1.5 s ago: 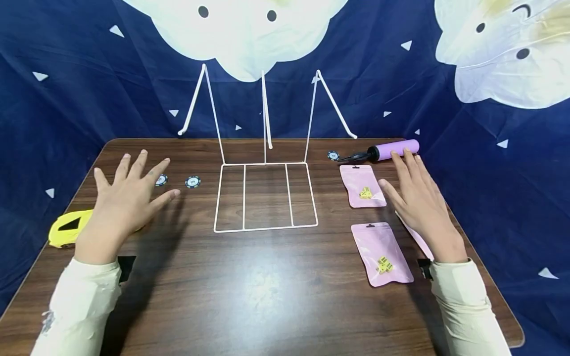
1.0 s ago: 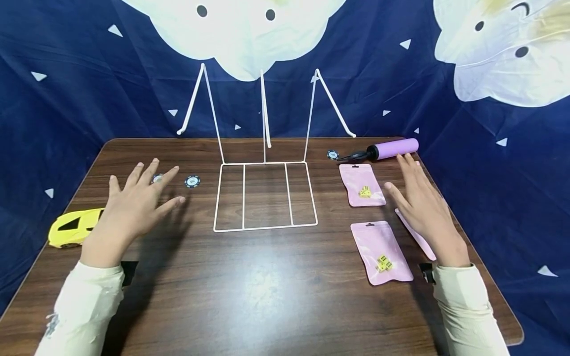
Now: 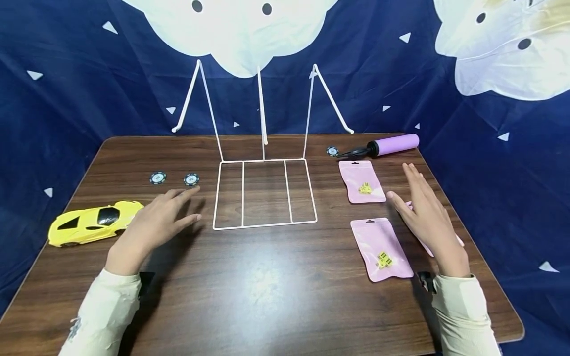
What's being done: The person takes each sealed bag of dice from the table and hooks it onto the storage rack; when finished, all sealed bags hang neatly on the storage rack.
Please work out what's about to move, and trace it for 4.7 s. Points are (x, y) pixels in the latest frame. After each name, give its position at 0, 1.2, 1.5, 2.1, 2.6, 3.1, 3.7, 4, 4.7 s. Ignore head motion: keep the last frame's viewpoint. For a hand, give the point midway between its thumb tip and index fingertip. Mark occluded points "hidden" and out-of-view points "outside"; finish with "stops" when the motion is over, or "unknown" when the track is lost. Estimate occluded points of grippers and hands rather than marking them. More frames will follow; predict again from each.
left hand: (191, 202) (202, 221) (207, 224) (207, 229) stops
right hand: (391, 178) (409, 188) (412, 190) (422, 199) (438, 215) (446, 223) (446, 228) stops

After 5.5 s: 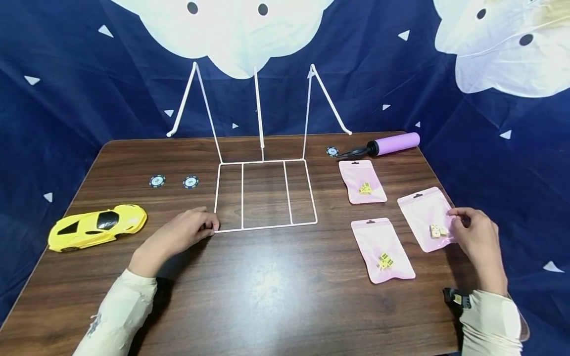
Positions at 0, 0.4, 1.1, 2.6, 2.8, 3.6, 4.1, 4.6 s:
large pink bag of yellow dice: (429, 220) (429, 209) (430, 191) (420, 168) stops
right hand: (450, 218) (450, 207) (454, 194) (441, 177) stops

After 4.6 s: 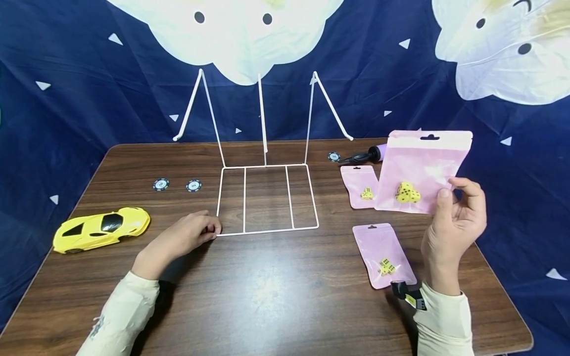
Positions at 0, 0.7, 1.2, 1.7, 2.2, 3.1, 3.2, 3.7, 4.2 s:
large pink bag of yellow dice: (422, 171) (411, 174) (401, 176) (383, 180) (368, 182) (337, 185) (334, 185) (315, 190) (306, 190)
right hand: (440, 181) (426, 183) (415, 185) (401, 187) (388, 189) (357, 192) (354, 192) (338, 197) (330, 197)

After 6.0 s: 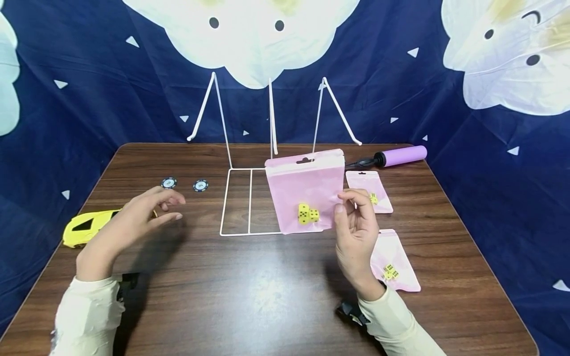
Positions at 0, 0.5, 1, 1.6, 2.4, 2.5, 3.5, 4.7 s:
large pink bag of yellow dice: (306, 192) (306, 182) (289, 181) (266, 181) (244, 185) (240, 184) (210, 185) (199, 180)
left hand: (173, 211) (147, 206) (150, 206) (148, 207) (151, 207) (151, 207) (148, 206) (145, 207)
right hand: (331, 200) (328, 192) (315, 190) (295, 188) (274, 188) (272, 188) (247, 188) (231, 183)

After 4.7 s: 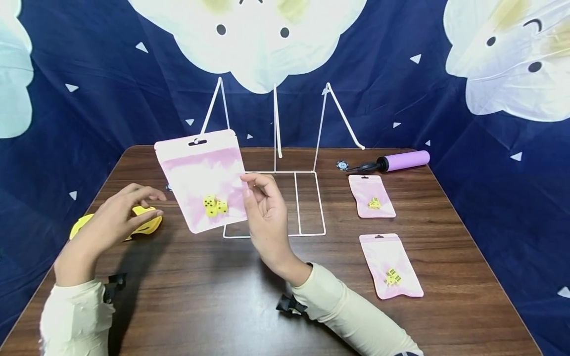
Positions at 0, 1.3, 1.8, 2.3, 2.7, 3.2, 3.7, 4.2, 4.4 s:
large pink bag of yellow dice: (205, 182) (211, 151) stops
left hand: (151, 208) (153, 209) (154, 209) (159, 212) (167, 212) (170, 213) (180, 218) (195, 222) (198, 224)
right hand: (235, 185) (242, 177) (246, 178) (262, 182) (285, 184) (302, 188) (317, 192) (325, 197) (329, 199)

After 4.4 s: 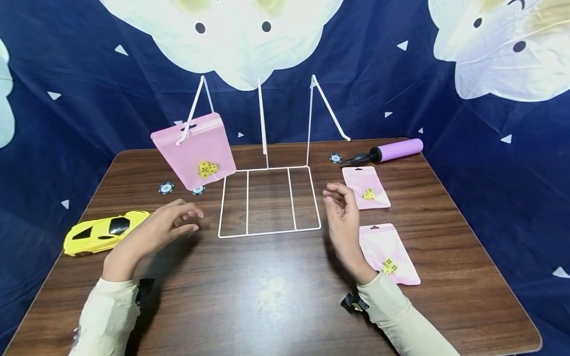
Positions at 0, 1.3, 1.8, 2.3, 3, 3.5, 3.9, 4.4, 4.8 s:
left hand: (191, 225) (207, 233) (209, 235) stops
right hand: (321, 193) (358, 203) (376, 211) (389, 218) (409, 235) (403, 243) (397, 246) stops

